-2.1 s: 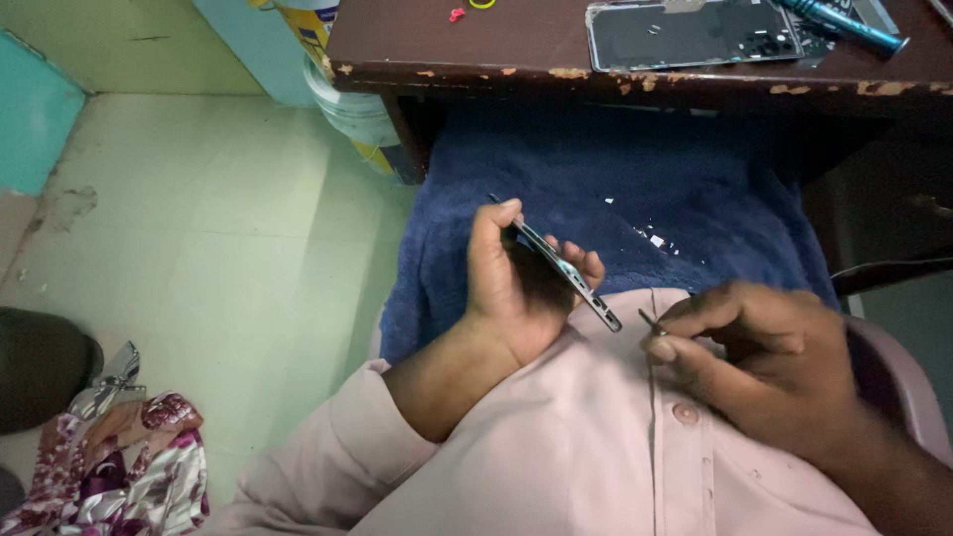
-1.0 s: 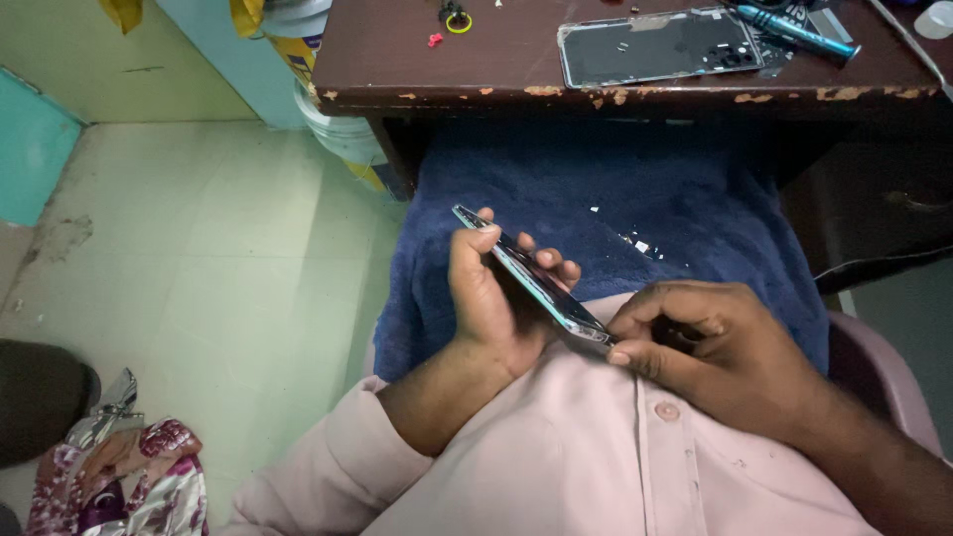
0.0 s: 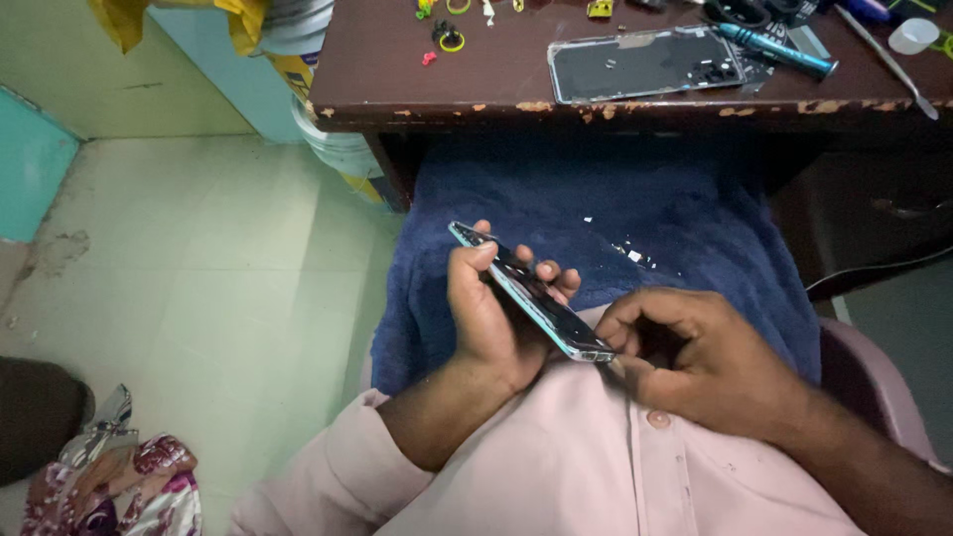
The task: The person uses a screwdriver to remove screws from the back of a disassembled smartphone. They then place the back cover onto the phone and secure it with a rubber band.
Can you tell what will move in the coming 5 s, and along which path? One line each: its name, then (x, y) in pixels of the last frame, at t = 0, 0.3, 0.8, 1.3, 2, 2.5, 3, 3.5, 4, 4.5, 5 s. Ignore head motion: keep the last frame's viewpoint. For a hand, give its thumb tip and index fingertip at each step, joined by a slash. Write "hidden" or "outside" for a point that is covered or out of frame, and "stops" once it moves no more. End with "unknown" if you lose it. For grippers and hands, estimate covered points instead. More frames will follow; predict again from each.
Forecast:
smartphone with exposed internals: (530, 293) (530, 290) (541, 291) (539, 286) (536, 284) (538, 285) (539, 285) (540, 287) (544, 288) stops
left hand: (487, 244)/(488, 222) (485, 245)/(489, 233) (490, 242)/(560, 202) (483, 233)/(584, 223) (465, 224)/(566, 226) (467, 222)/(569, 238) (472, 225)/(577, 229) (473, 222)/(577, 243) (479, 226)/(580, 244) (481, 214)/(586, 238) (480, 218)/(588, 233)
right hand: (624, 375)/(607, 346) (619, 363)/(600, 341) (642, 51)/(634, 30) (605, 57)/(613, 45) (604, 196)/(606, 193) (598, 188)/(587, 174) (572, 199)/(565, 191) (568, 198)/(566, 190) (571, 187)/(562, 191) (571, 191)/(571, 190) (707, 31)/(704, 19)

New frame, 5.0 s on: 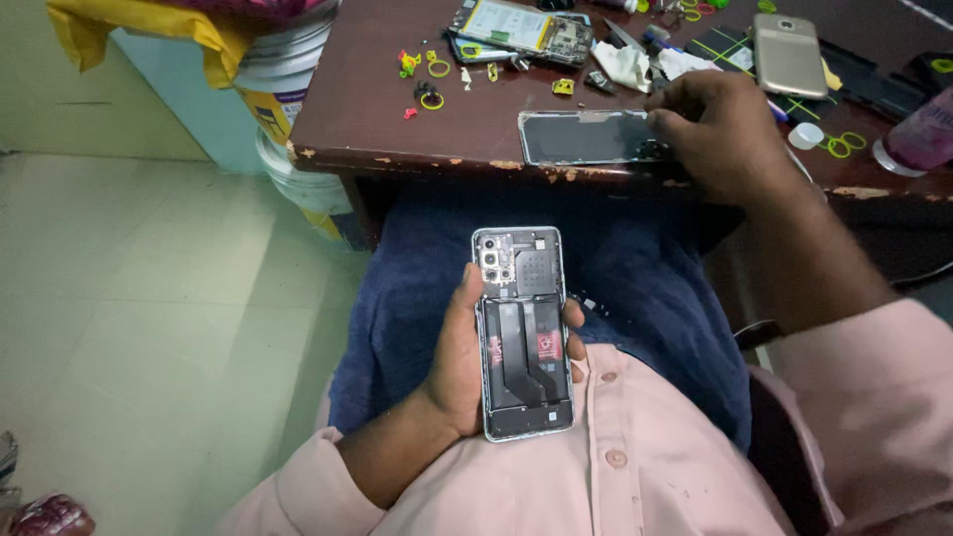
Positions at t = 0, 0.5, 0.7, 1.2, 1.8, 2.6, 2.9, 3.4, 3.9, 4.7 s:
right hand: (657, 119)/(654, 110) (622, 130)/(625, 112) (612, 132)/(625, 115) (630, 135)/(636, 120) (578, 218)/(574, 206) (545, 253)/(542, 234) (540, 247)/(541, 228) (537, 247)/(531, 225) (531, 251)/(527, 255) (593, 98)/(575, 87)

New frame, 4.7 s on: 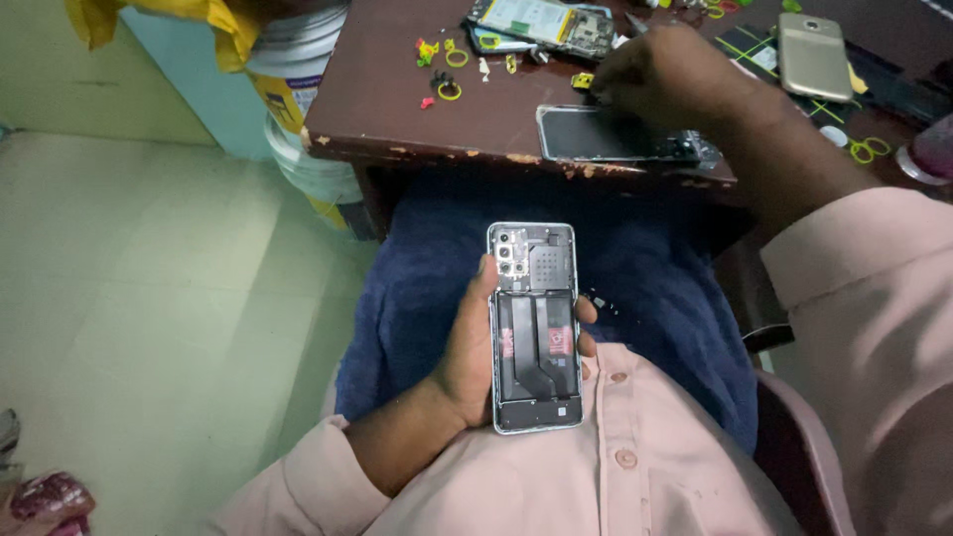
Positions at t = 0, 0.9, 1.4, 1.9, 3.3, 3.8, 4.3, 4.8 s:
right hand: (614, 95)/(595, 83) (595, 325)/(590, 310) (610, 332)/(607, 313) (598, 327)/(586, 318) (568, 313)/(571, 297) (556, 312)/(580, 283) (568, 327)/(570, 314) (570, 317)/(570, 303)

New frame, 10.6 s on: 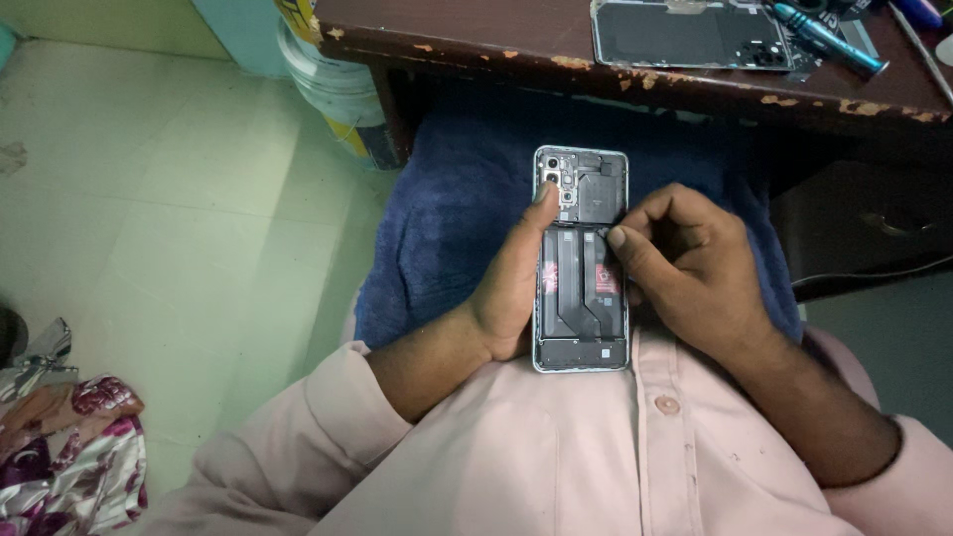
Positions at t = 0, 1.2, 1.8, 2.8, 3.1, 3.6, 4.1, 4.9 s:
left hand: (544, 185)/(619, 221) (523, 186)/(616, 199) (579, 241)/(631, 222) (573, 263)/(631, 215) (565, 299)/(634, 221) (563, 285)/(631, 220) stops
right hand: (618, 237)/(626, 238) (685, 227)/(680, 239) (684, 290)/(698, 253) (678, 319)/(718, 276) (687, 307)/(735, 268) (669, 334)/(716, 280) (651, 332)/(697, 290) (642, 350)/(655, 328)

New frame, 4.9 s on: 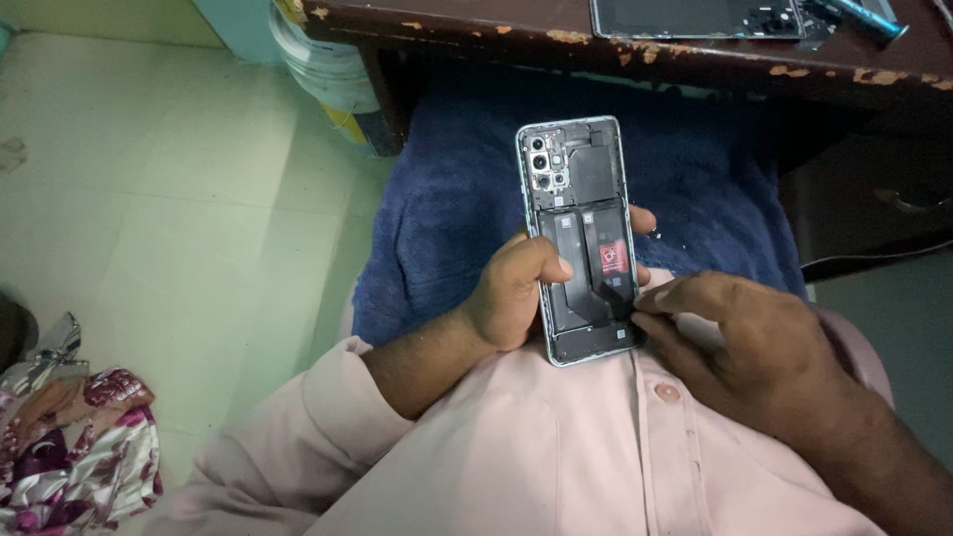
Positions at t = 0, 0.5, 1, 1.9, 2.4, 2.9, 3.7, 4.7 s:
smartphone with exposed internals: (578, 241) (583, 243) (585, 240) (584, 243) (585, 244) (577, 243) (596, 236) (604, 240)
left hand: (560, 264)/(629, 205) (561, 261)/(617, 247) (561, 261)/(582, 264) (564, 260)/(597, 256) (565, 261)/(603, 254) (563, 235)/(618, 229) (584, 205)/(651, 202) (592, 212)/(661, 215)
right hand: (646, 337)/(658, 314) (623, 244)/(665, 216) (605, 217)/(654, 219) (613, 221)/(647, 173) (616, 229)/(631, 177) (628, 230)/(636, 200) (800, 374)/(856, 315) (706, 143)/(749, 2)

